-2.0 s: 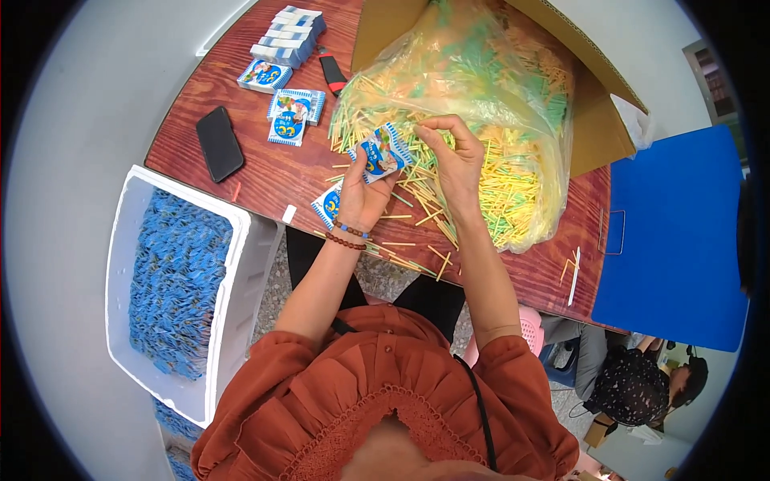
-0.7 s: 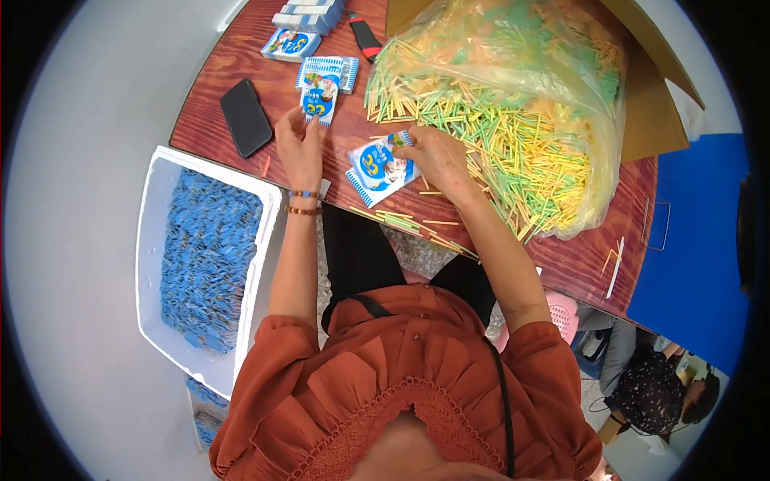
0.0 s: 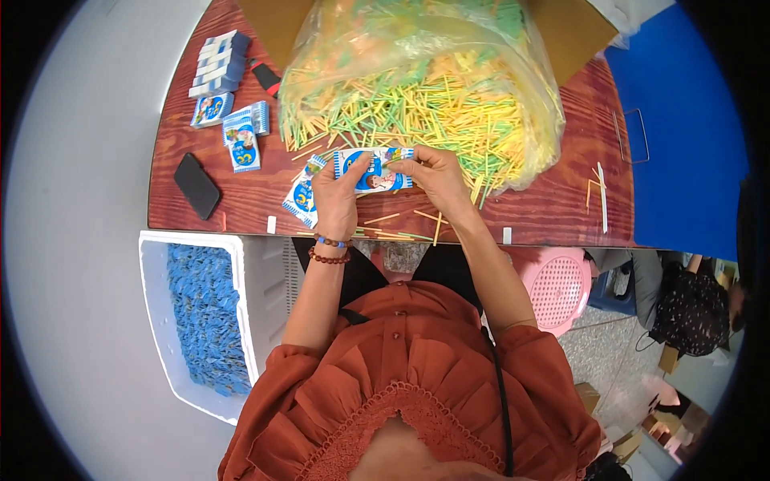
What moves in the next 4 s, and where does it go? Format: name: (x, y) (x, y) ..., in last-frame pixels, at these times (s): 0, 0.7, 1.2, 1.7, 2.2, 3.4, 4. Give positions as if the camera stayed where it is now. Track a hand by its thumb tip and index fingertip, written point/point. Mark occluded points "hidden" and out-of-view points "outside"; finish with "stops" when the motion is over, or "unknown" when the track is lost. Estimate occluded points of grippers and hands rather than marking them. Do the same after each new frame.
blue and white candy packet: (373, 170) (398, 168) (392, 161) (382, 162) (375, 163) (393, 154) (392, 142)
bunch of yellow and green candy sticks: hidden hidden hidden hidden (438, 113) (460, 131) (435, 123)
left hand: (362, 157)/(362, 152) (376, 152)/(382, 158) (365, 149)/(379, 155) (357, 151)/(370, 153) (351, 153)/(365, 154) (374, 141)/(388, 145) (370, 131)/(386, 131)
right hand: (392, 165)/(391, 164) (484, 124)/(481, 114) (477, 120)/(471, 111) (481, 104)/(475, 96) (436, 112)/(431, 108) (454, 122)/(451, 118) (426, 118)/(411, 101)

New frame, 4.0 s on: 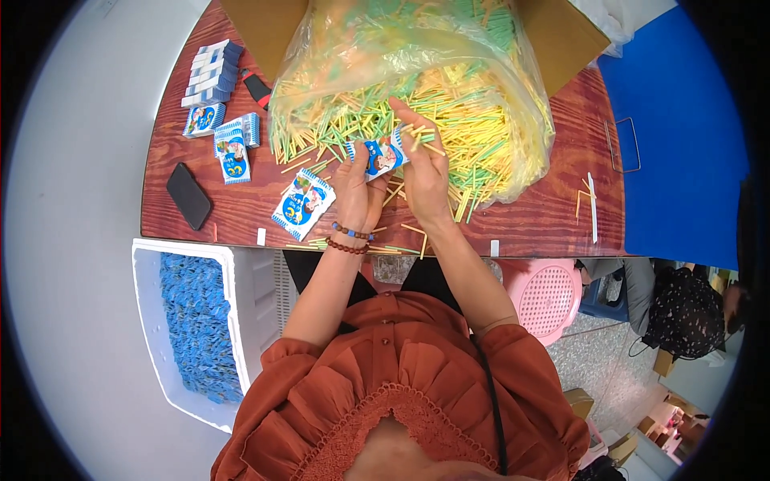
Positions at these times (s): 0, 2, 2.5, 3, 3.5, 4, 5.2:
blue and white candy packet: (379, 155) (238, 162) (234, 168) stops
blue and white candy packet: (303, 203) (303, 203) (298, 196) (319, 179) (373, 186) stops
left hand: (357, 144)/(373, 144) (239, 181)/(224, 178) (239, 186)/(227, 181) (312, 169)/(305, 161) (348, 169)/(352, 164) (349, 172)/(356, 172) (350, 173)/(356, 175)
right hand: (412, 132)/(397, 115) (312, 147)/(323, 142) (313, 179)/(321, 164) (339, 166)/(338, 168) (394, 176)/(390, 179) (483, 131)/(478, 129) (458, 107)/(446, 109)

